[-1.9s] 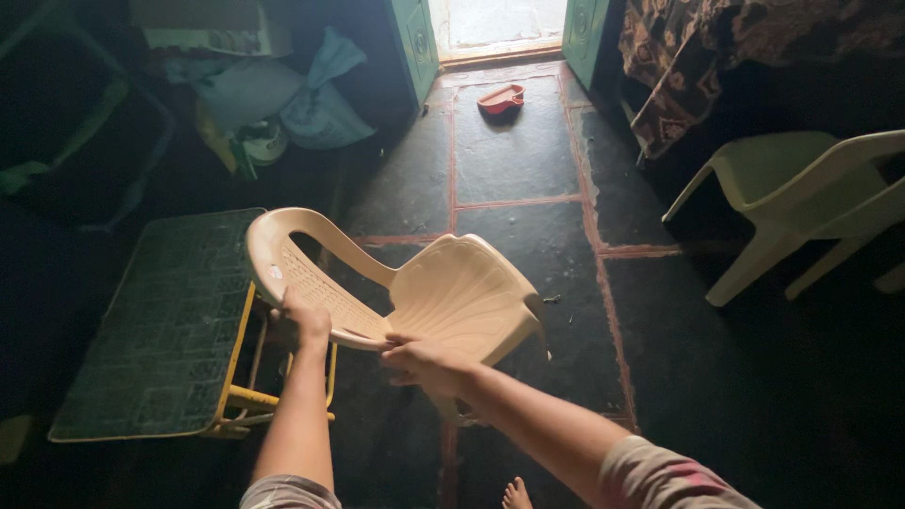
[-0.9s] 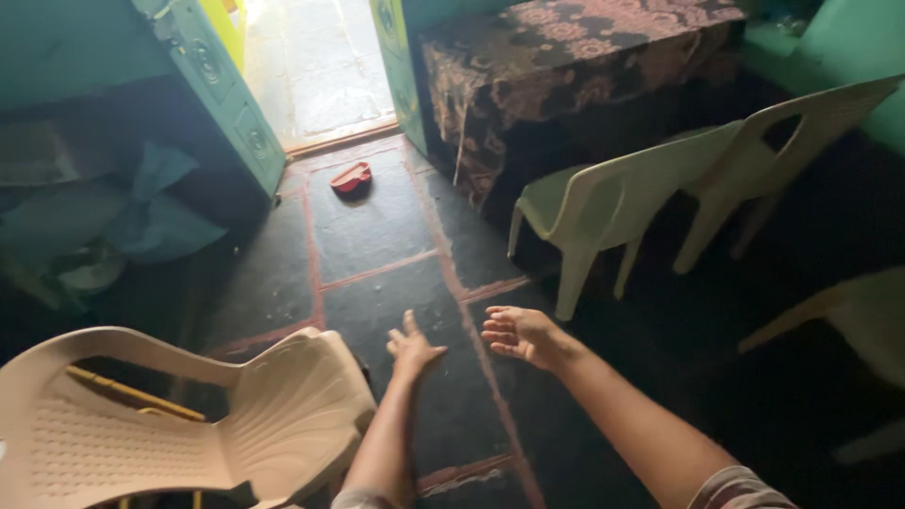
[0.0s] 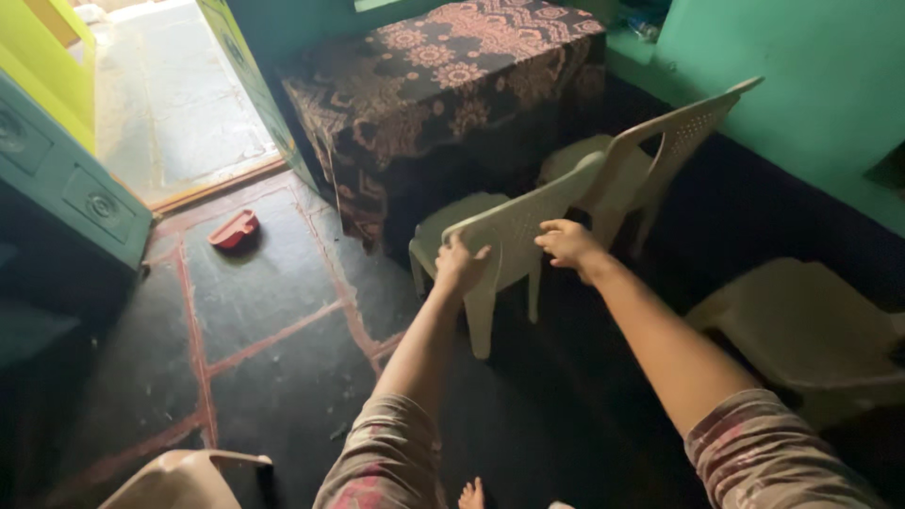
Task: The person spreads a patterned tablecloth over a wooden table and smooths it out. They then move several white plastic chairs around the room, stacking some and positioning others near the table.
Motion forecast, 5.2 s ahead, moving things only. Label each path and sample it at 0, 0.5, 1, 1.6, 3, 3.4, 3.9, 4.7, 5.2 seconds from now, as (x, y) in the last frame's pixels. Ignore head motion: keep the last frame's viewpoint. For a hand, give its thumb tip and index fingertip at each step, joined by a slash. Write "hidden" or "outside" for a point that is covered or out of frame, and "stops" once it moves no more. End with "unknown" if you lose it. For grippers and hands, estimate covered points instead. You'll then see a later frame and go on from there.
cream plastic chair: (502, 240) (516, 221) (509, 215) (424, 284) (112, 348) (42, 353) outside outside outside
left hand: (489, 251)/(454, 228) (497, 243)/(496, 236) (458, 236)/(461, 237) (318, 289)/(309, 296) (44, 361)/(21, 368) outside outside outside outside
right hand: (539, 240)/(542, 226) (580, 196)/(587, 156) (564, 190)/(557, 182) (496, 295)/(479, 297) (150, 406)/(117, 385) (129, 398)/(123, 392) (139, 384)/(133, 382) (177, 377)/(172, 370) (178, 382)/(173, 374)

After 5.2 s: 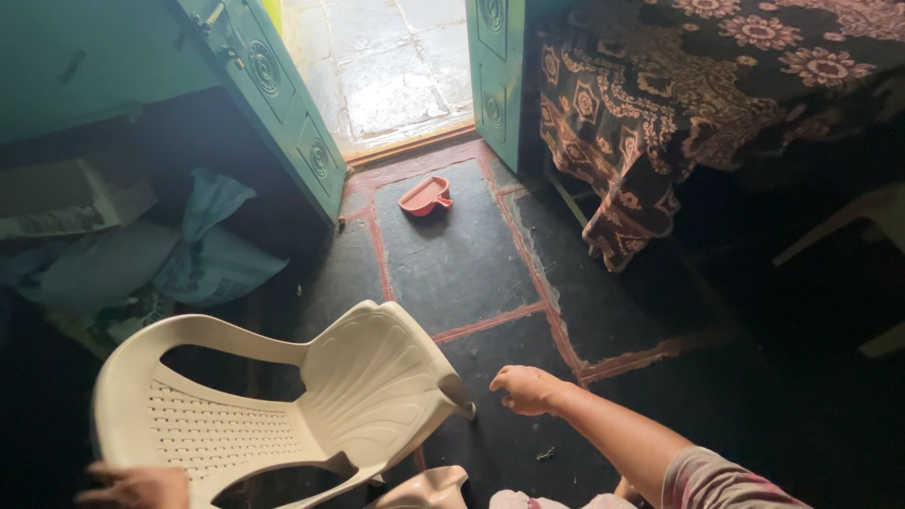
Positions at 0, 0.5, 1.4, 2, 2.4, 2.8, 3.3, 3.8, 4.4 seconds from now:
cream plastic chair: (297, 417) (255, 392) stops
beige plastic chair: (870, 226) (870, 226) (870, 226) (870, 226) (870, 226) outside outside outside (894, 233)
left hand: (168, 456)/(90, 456) (462, 342)/(453, 306) (810, 349)/(809, 313) (890, 305)/(878, 274) outside outside outside outside outside/(901, 242)
right hand: (507, 404)/(493, 390) (552, 388)/(540, 370) outside outside outside outside outside outside outside

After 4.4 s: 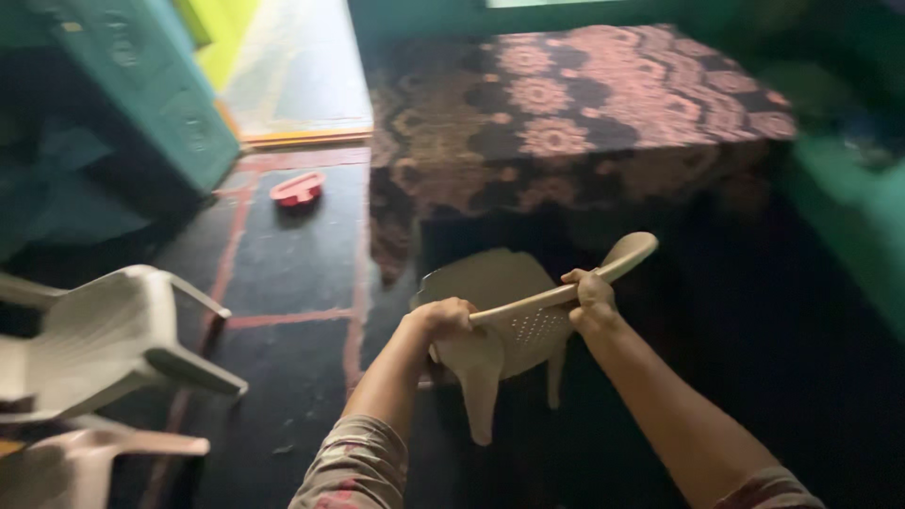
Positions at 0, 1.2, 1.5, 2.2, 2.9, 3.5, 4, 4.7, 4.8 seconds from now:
beige plastic chair: (516, 318) (232, 278) (222, 258) (185, 207) (168, 169) (209, 228) stops
left hand: (482, 337)/(480, 326) (206, 318)/(214, 316) (210, 286)/(212, 290) (154, 247)/(160, 247) (123, 202)/(127, 211) (196, 251)/(151, 232) (350, 273)/(349, 244) outside outside
right hand: (565, 274)/(580, 279) (266, 232)/(272, 239) (262, 206)/(269, 210) (228, 184)/(233, 188) (177, 147)/(200, 152) (275, 191)/(289, 201) (357, 254)/(361, 263) outside outside

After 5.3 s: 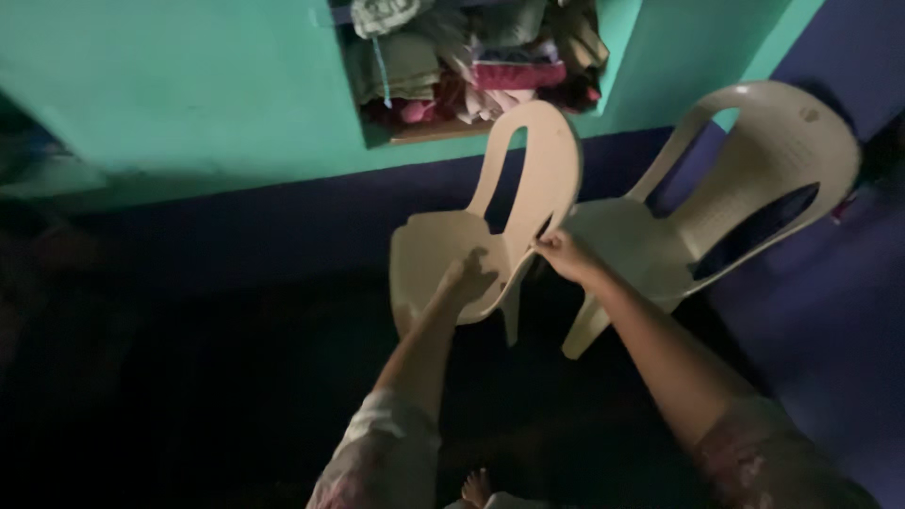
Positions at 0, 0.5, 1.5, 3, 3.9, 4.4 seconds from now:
light beige plastic chair: (488, 240) (491, 230) (504, 238) outside hidden hidden
left hand: (494, 276)/(486, 254) (551, 201)/(530, 200) (528, 287)/(535, 289) outside unknown
right hand: (532, 239)/(542, 242) (559, 164)/(587, 140) (559, 156)/(553, 157) outside unknown

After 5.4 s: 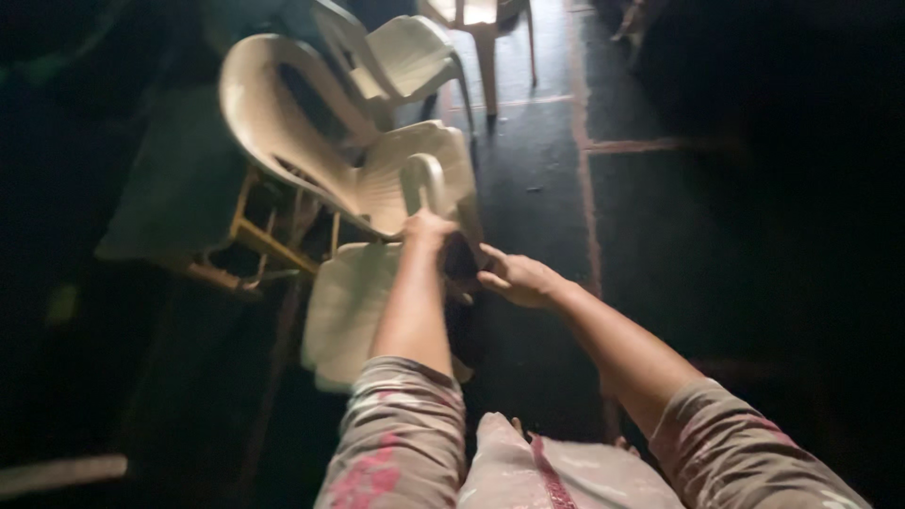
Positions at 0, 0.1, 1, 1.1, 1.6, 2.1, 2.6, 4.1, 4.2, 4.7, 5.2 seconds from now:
light beige plastic chair: (382, 283) (376, 275) hidden hidden hidden hidden hidden (225, 227) stops
greenish-white plastic chair: outside outside outside outside outside outside outside (883, 493) (819, 465) (570, 406) (493, 410)
left hand: (451, 226)/(433, 222) (443, 225)/(428, 223) outside outside outside outside outside outside (802, 499)/(784, 500) (561, 445)/(564, 456) (555, 342)/(513, 344)
right hand: (484, 275)/(490, 243) (529, 291)/(538, 260) outside outside outside outside outside outside outside (636, 359)/(627, 358) (524, 346)/(525, 366)

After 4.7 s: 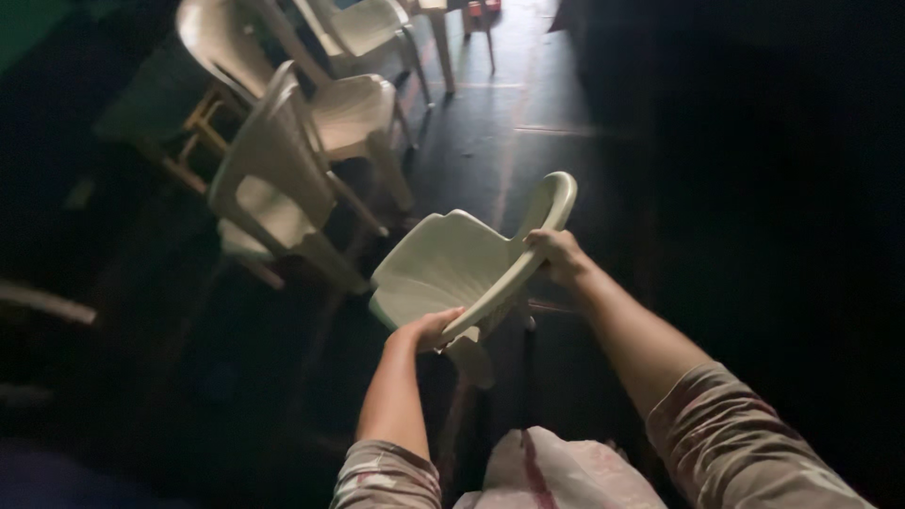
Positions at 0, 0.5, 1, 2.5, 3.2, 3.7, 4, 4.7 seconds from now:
greenish-white plastic chair: (474, 276) (402, 272) (363, 281) hidden hidden hidden hidden hidden
left hand: (462, 307)/(468, 325) (460, 207)/(439, 221) (392, 234)/(396, 232) (506, 30)/(501, 21) outside outside outside outside
right hand: (528, 236)/(529, 245) (444, 219)/(444, 237) (506, 224)/(496, 228) outside outside outside outside outside

